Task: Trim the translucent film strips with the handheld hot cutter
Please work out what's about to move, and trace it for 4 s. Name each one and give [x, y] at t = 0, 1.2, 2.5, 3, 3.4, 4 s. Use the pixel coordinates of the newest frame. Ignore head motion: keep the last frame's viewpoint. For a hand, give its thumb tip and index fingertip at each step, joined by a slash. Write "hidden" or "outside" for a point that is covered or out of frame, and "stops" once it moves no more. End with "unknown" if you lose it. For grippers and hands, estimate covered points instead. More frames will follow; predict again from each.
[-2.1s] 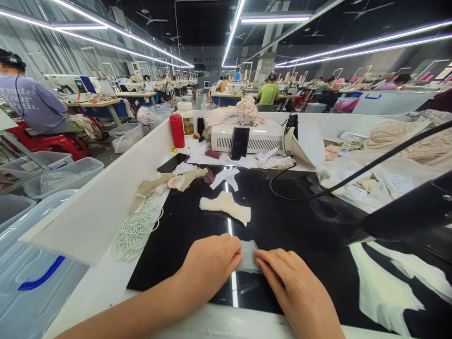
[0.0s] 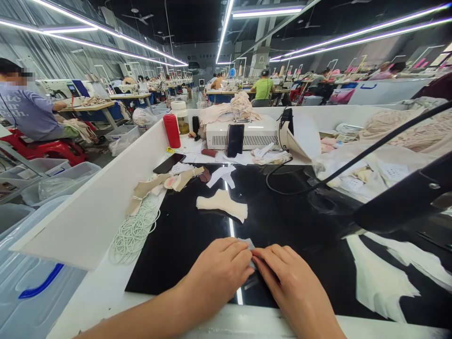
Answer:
black handheld hot cutter: [406, 198] [426, 194] [322, 190] [313, 190] [312, 188] [335, 190]
translucent film piece: [251, 250] [259, 264] stops
left hand: [257, 267]/[255, 257] [260, 280]/[250, 270] [260, 276]/[249, 273] [260, 282]/[251, 271] [262, 279]/[250, 270] [262, 279]/[256, 265]
right hand: [259, 258]/[252, 258] [430, 189]/[405, 174] [277, 196]/[295, 192] [270, 196]/[288, 192] [269, 194]/[287, 188] [288, 196]/[304, 188]

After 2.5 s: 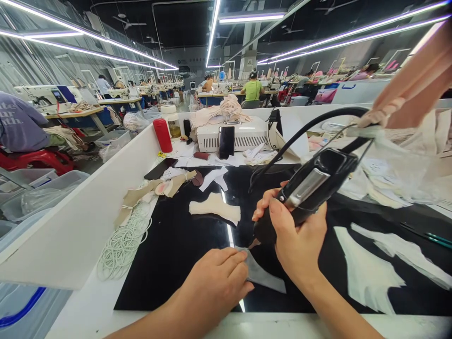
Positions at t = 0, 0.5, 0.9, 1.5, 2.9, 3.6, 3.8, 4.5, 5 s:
black handheld hot cutter: [307, 191] [299, 192] [298, 190] [319, 192] [405, 233] [392, 237] [393, 237] [426, 251] [441, 256]
translucent film piece: [254, 268] [255, 269] [255, 268] [256, 269] [263, 277] [258, 273] [259, 275] [262, 276] [261, 278]
left hand: [256, 280]/[245, 277] [257, 286]/[248, 275] [258, 283]/[246, 274] [258, 283]/[251, 268] [262, 281]/[265, 276] [270, 295]/[272, 285] [273, 301]/[275, 289] [275, 298]/[277, 290] [270, 301]/[274, 288]
right hand: [267, 198]/[284, 193] [260, 198]/[278, 193] [259, 196]/[276, 190] [276, 198]/[292, 188] [320, 230]/[334, 216] [310, 233]/[335, 225] [311, 232]/[336, 225] [328, 237]/[349, 228] [336, 248]/[349, 230]

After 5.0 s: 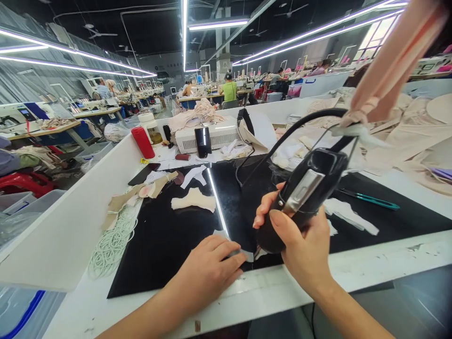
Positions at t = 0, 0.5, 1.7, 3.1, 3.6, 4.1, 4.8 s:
black handheld hot cutter: [302, 196] [251, 191] [226, 190] [224, 197] [253, 176] [257, 181] [254, 184]
translucent film piece: [236, 251] [216, 249] [209, 254] [209, 256] [223, 249] [227, 251] [229, 250]
left hand: [242, 267]/[246, 257] [199, 267]/[202, 252] [189, 253]/[200, 246] [188, 254]/[201, 250] [196, 254]/[208, 257] [220, 277]/[227, 242] [227, 291]/[232, 236]
right hand: [264, 208]/[279, 196] [216, 209]/[233, 193] [196, 207]/[211, 194] [194, 212]/[209, 199] [220, 192]/[238, 182] [225, 194]/[242, 180] [223, 195]/[240, 181]

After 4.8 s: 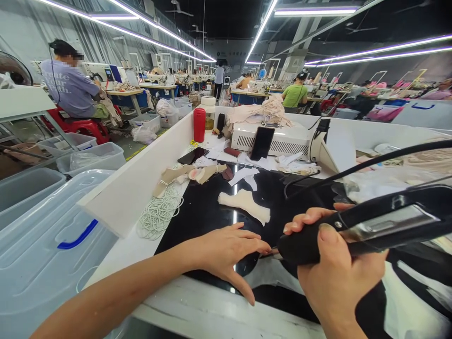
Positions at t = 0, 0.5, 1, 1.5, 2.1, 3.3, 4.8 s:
black handheld hot cutter: [378, 226] [373, 232] [374, 243] [434, 236] [375, 221] [402, 248] [436, 231]
translucent film piece: [268, 271] [269, 275] [260, 274] [262, 260] [252, 257] [248, 261] [266, 263]
left hand: [258, 314]/[276, 257] [260, 317]/[275, 262] [257, 311]/[273, 256] [244, 256]/[239, 258] [262, 279]/[264, 249] [257, 297]/[263, 247] [258, 269]/[262, 273]
right hand: [311, 218]/[337, 209] [314, 227]/[332, 217] [309, 241]/[321, 225] [352, 227]/[375, 216] [318, 215]/[337, 207] [329, 241]/[342, 228] [354, 222]/[381, 216]

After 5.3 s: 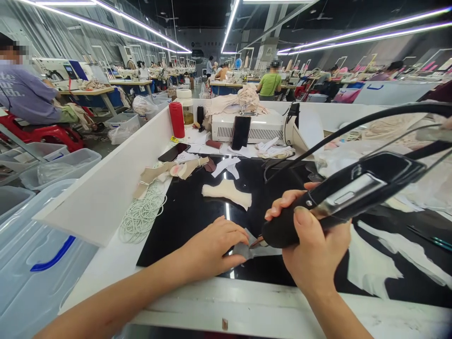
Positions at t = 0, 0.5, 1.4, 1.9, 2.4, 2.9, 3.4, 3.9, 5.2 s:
black handheld hot cutter: [343, 196] [357, 208] [361, 203] [351, 210] [352, 213] [377, 195] [366, 197] [374, 196] [414, 169]
left hand: [242, 262]/[250, 252] [243, 262]/[251, 250] [240, 271]/[255, 257] [239, 270]/[254, 257] [239, 273]/[253, 259] [251, 276]/[261, 252] [249, 276]/[259, 254] [249, 273]/[259, 255] [230, 232]/[235, 222]
right hand: [291, 203]/[307, 192] [298, 213]/[314, 199] [301, 206]/[318, 194] [297, 213]/[310, 200] [300, 217]/[311, 202] [318, 198]/[336, 189] [311, 199]/[328, 191] [322, 195]/[340, 189] [265, 219]/[261, 213]

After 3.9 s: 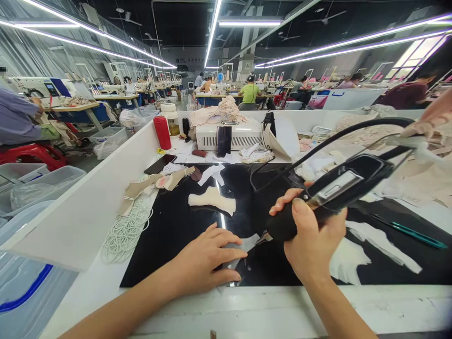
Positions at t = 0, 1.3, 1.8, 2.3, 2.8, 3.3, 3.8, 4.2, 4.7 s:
black handheld hot cutter: [328, 193] [353, 168] [357, 170] [360, 171] [302, 181] [284, 183] [293, 179] [312, 164] [326, 158]
translucent film piece: [239, 249] [227, 251] [230, 252] [233, 257] [234, 257] [234, 257] [234, 256] [229, 253] [229, 253]
left hand: [239, 281]/[248, 260] [219, 240]/[224, 229] [227, 241]/[227, 245] [230, 245]/[229, 248] [232, 252]/[231, 247] [232, 254]/[232, 247] [231, 251]/[231, 246] [222, 242]/[221, 238] [217, 239]/[217, 242]
right hand: [289, 196]/[306, 189] [247, 223]/[243, 218] unknown

